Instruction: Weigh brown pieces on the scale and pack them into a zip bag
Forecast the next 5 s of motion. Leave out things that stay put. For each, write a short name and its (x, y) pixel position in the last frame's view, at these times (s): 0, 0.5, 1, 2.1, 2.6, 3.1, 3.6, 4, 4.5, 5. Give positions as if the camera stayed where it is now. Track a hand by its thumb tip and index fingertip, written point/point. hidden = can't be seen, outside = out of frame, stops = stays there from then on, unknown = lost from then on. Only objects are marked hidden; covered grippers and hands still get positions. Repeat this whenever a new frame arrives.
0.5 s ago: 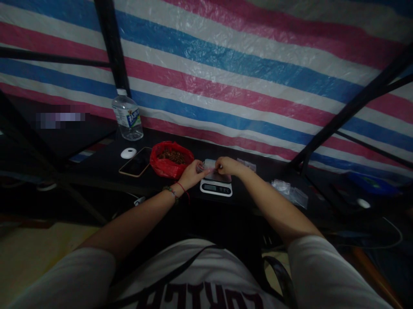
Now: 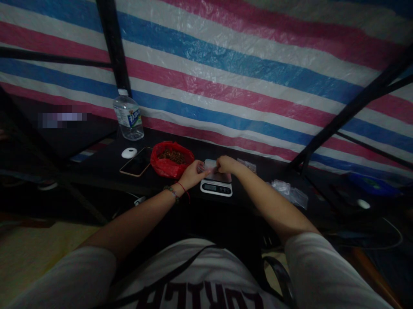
small clear zip bag: (202, 167) (203, 167) (200, 167) (201, 167) (208, 174) (211, 175) (216, 177) (219, 177) stops
pinch of brown pieces: (219, 168) (206, 162) hidden hidden hidden hidden hidden hidden hidden hidden
left hand: (210, 172)/(204, 167) (211, 174)/(204, 167) (208, 171)/(202, 166) (209, 172)/(203, 165) (215, 180)/(211, 172) (217, 184)/(213, 169) (219, 185)/(221, 178) (219, 179)/(220, 174) (217, 170)/(215, 170) (213, 166)/(210, 167)
right hand: (217, 172)/(218, 169) (210, 165)/(205, 163) (203, 166)/(198, 166) (216, 170)/(213, 169) (209, 172)/(206, 170) (215, 180)/(215, 181) (226, 169)/(225, 162) (224, 171)/(223, 169) stops

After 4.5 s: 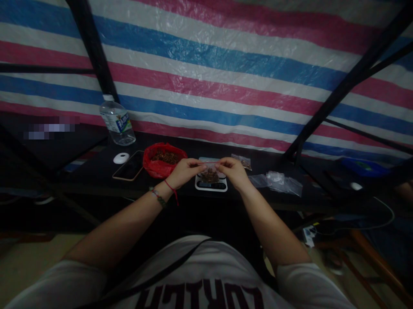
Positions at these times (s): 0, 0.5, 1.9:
right hand: (215, 166)/(216, 166) (217, 165)/(218, 165) (210, 171)/(209, 173)

